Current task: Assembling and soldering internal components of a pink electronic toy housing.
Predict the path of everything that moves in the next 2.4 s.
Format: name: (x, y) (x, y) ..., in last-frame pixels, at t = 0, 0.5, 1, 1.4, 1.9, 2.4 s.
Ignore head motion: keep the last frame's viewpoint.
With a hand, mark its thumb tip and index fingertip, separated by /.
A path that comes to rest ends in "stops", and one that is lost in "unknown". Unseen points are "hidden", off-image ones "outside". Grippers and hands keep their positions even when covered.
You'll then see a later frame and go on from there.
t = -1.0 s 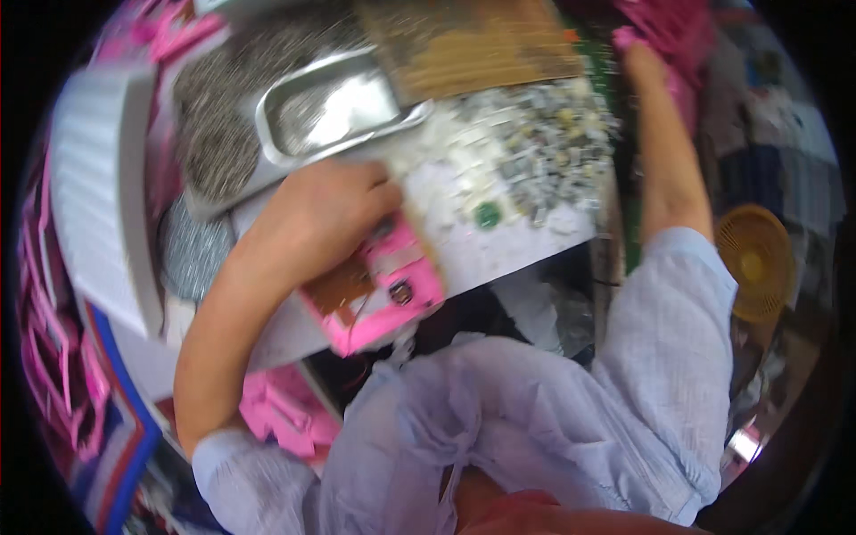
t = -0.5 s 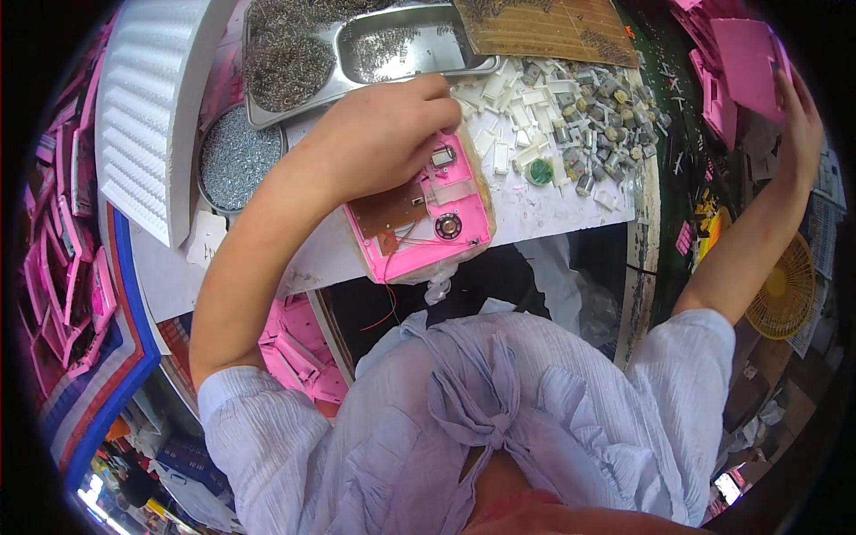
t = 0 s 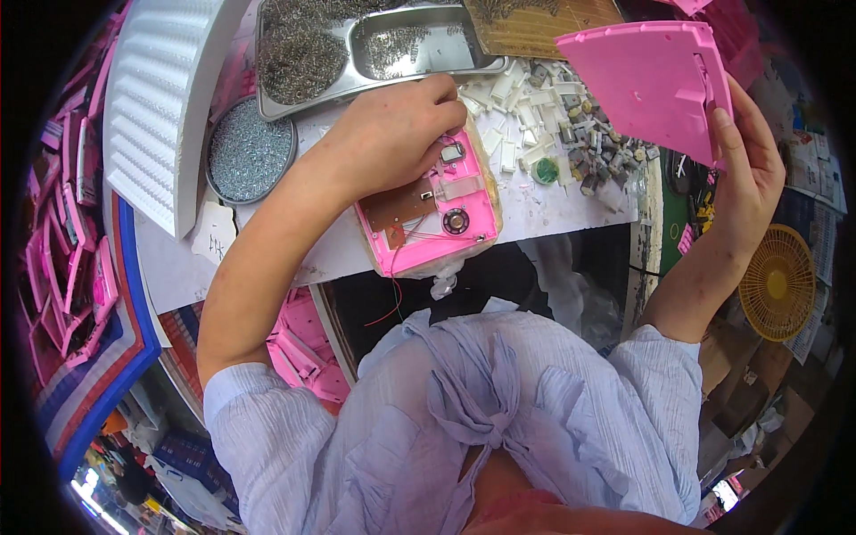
pink plastic back cover: (655, 87) (611, 98) (386, 114) (421, 170) (415, 181) (417, 185)
left hand: (440, 139)/(452, 121) (445, 122)/(462, 75) (364, 162)/(350, 126) (409, 222)/(345, 158) (401, 241)/(344, 185) (390, 260)/(367, 219)
right hand: (720, 113)/(722, 77) (705, 129)/(698, 81) (487, 180)/(498, 86) (489, 215)/(484, 157) (489, 223)/(463, 172) (485, 225)/(451, 180)

